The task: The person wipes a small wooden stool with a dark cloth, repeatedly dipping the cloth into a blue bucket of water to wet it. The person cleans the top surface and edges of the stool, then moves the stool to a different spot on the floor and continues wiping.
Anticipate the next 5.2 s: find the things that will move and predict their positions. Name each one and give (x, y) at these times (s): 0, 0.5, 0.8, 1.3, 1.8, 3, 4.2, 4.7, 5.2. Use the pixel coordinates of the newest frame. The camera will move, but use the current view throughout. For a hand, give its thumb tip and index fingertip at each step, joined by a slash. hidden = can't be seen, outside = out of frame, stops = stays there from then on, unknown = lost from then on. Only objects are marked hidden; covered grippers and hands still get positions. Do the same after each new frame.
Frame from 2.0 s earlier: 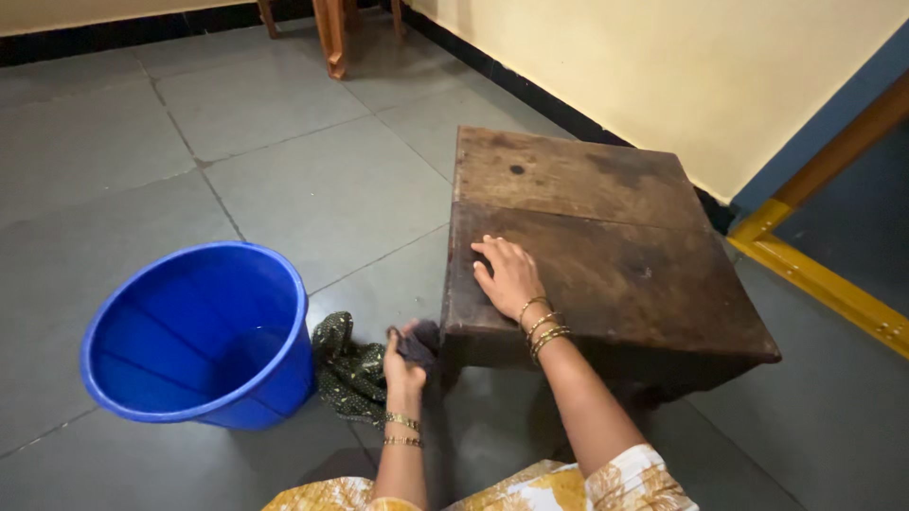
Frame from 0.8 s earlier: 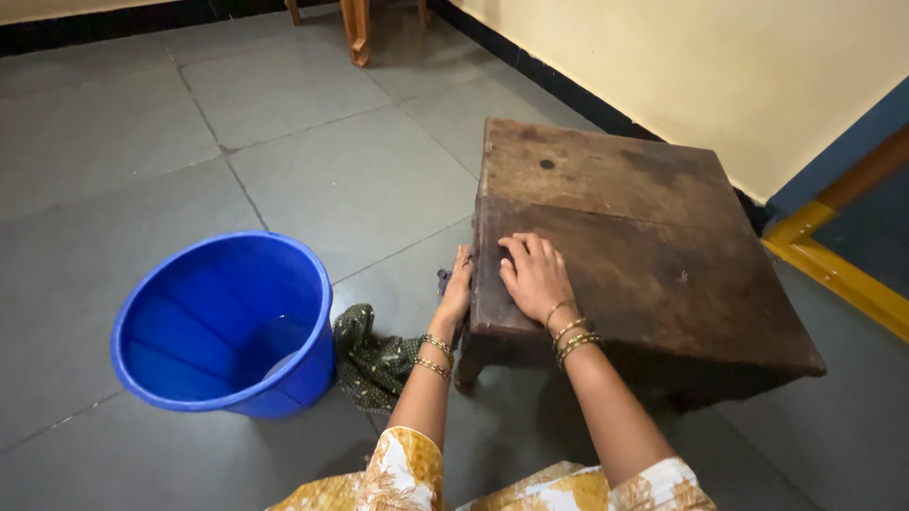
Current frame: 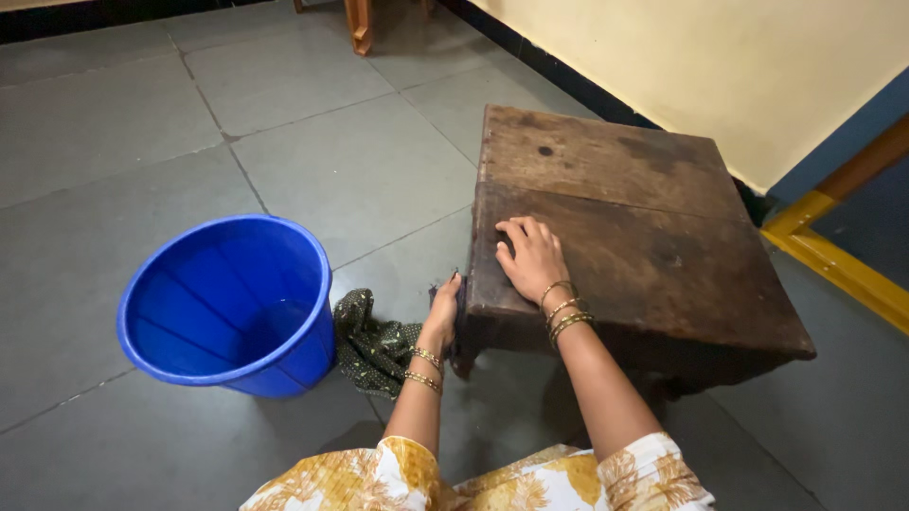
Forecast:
dark grey cloth: (454, 305) (454, 306) (437, 315) (465, 226) (415, 259) (263, 186) (340, 320) (351, 319) (361, 317)
blue plastic bucket: (230, 305) (230, 305) (230, 305) (230, 305) (230, 305) (230, 305) (249, 311) (279, 330) (278, 323)
left hand: (456, 279)/(473, 281) (452, 303)/(454, 310) (420, 301)/(429, 291) (496, 233)/(498, 207) (395, 210)/(406, 197) (238, 121)/(223, 103) (242, 238)/(216, 244) (259, 263)/(245, 247) (268, 263)/(245, 241)
right hand: (499, 248)/(500, 229) (497, 252)/(499, 233) (497, 251)/(499, 231) (509, 249)/(506, 223) (503, 246)/(499, 231) (252, 141)/(256, 135) (303, 362)/(298, 352) (305, 340)/(301, 326) (308, 340)/(304, 326)

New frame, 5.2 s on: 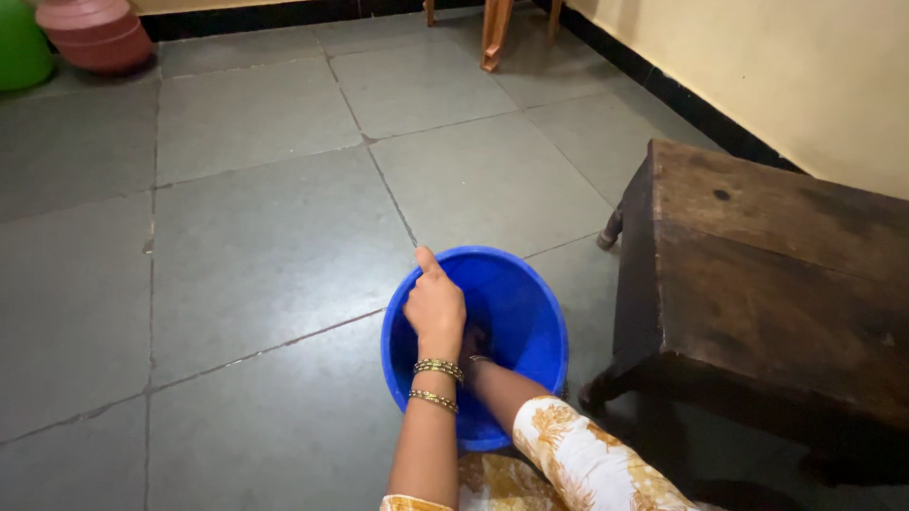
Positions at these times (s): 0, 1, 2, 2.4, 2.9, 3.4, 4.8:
dark grey cloth: (479, 336) hidden (446, 307) (433, 274) (422, 258) (432, 254) hidden
blue plastic bucket: (474, 346) (463, 342) (432, 316) stops
left hand: (437, 279)/(418, 255) (427, 278)/(409, 256) (430, 258)/(397, 223) (400, 242)/(441, 250) (399, 236)/(415, 240) (418, 248)/(434, 253) (424, 251)/(426, 260)
right hand: (428, 350)/(422, 336) (421, 335)/(414, 320) (423, 274)/(414, 283) (428, 240)/(425, 238) (398, 251)/(413, 259) (417, 240)/(422, 255) (429, 236)/(433, 250)

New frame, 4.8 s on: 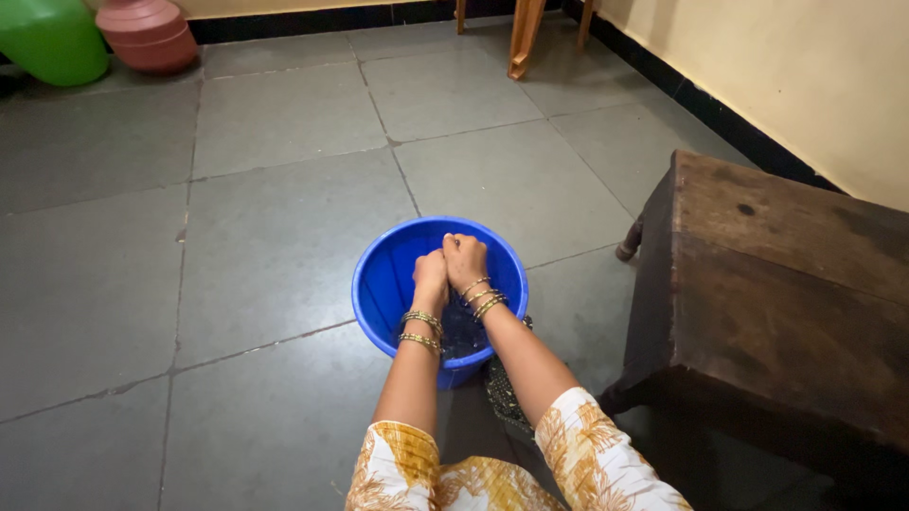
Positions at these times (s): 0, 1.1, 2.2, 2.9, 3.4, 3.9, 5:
dark grey cloth: hidden (630, 248) (725, 306) (685, 284) (858, 338) (696, 313) (646, 255)
left hand: (442, 248)/(444, 257) (607, 241)/(598, 249) (707, 299)/(674, 267) (711, 283)/(675, 258) (712, 287)/(673, 269) (712, 297)/(688, 280) (711, 282)/(685, 256)
right hand: (448, 234)/(451, 248) (643, 241)/(663, 219) (709, 312)/(747, 283) (678, 294)/(685, 268) (840, 328)/(852, 306) (692, 339)/(695, 318) (657, 280)/(657, 254)

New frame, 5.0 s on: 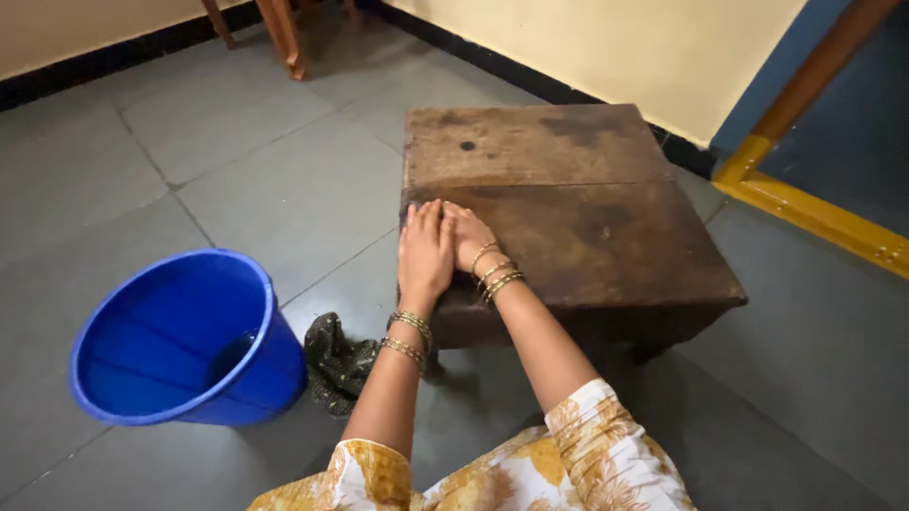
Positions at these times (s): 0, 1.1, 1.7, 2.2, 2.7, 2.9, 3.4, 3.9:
dark grey cloth: (413, 212) (509, 252) (683, 250) (546, 206) (515, 255) (439, 296) (551, 286) (447, 306)
left hand: (448, 218)/(434, 202) (504, 237)/(488, 221) (511, 258)/(486, 223) (487, 232)/(482, 226) (452, 216)/(462, 230) (430, 227)/(440, 228) (431, 240)/(432, 238) (438, 251)/(432, 243)
right hand: (430, 231)/(424, 207) (502, 264)/(513, 242) (666, 262)/(679, 245) (544, 228)/(541, 208) (494, 278)/(509, 256) (394, 323)/(409, 291) (519, 304)/(547, 283) (449, 329)/(454, 309)

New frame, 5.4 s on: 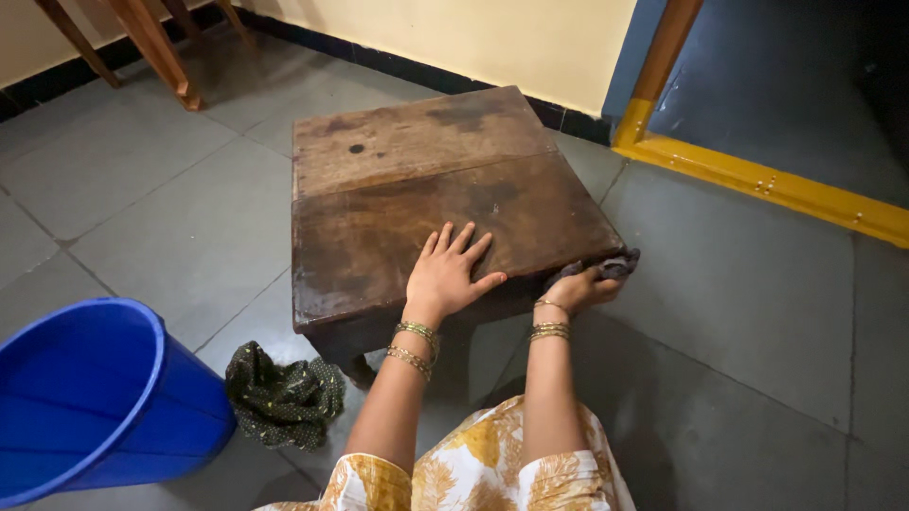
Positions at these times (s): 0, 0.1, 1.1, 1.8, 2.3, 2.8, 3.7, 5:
dark grey cloth: (604, 268) (604, 269) (562, 287) (503, 321) (395, 366) (370, 345) (366, 353) (386, 347)
left hand: (505, 279)/(487, 233) (505, 278)/(486, 233) (498, 267)/(486, 242) (500, 278)/(487, 240) (503, 291)/(486, 242) (378, 287)/(372, 253) (359, 264)/(357, 253) (355, 259)/(355, 252)
right hand: (603, 267)/(618, 268) (600, 269)/(612, 266) (546, 282)/(575, 284) (495, 298)/(522, 296) (420, 321)/(446, 316) (350, 341)/(387, 325) (348, 367)/(367, 343) (378, 346)/(404, 335)

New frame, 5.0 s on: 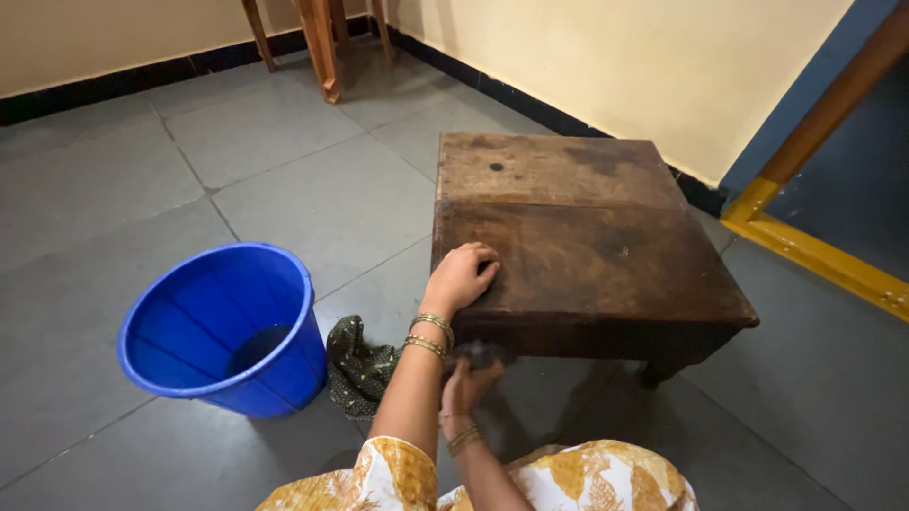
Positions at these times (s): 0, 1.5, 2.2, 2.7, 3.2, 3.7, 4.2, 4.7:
dark grey cloth: (479, 355) (405, 264) (435, 258) (437, 220) (430, 264) (434, 238) (426, 297) (423, 311)
left hand: (497, 265)/(495, 260) (375, 262)/(374, 238) (422, 273)/(435, 266) (439, 237)/(438, 229) (435, 281)/(433, 271) (434, 247)/(437, 243) (427, 301)/(434, 296) (436, 324)/(438, 324)
right hand: (473, 352)/(497, 349) (492, 260)/(505, 237) (493, 262)/(504, 237) (491, 262)/(502, 237) stops

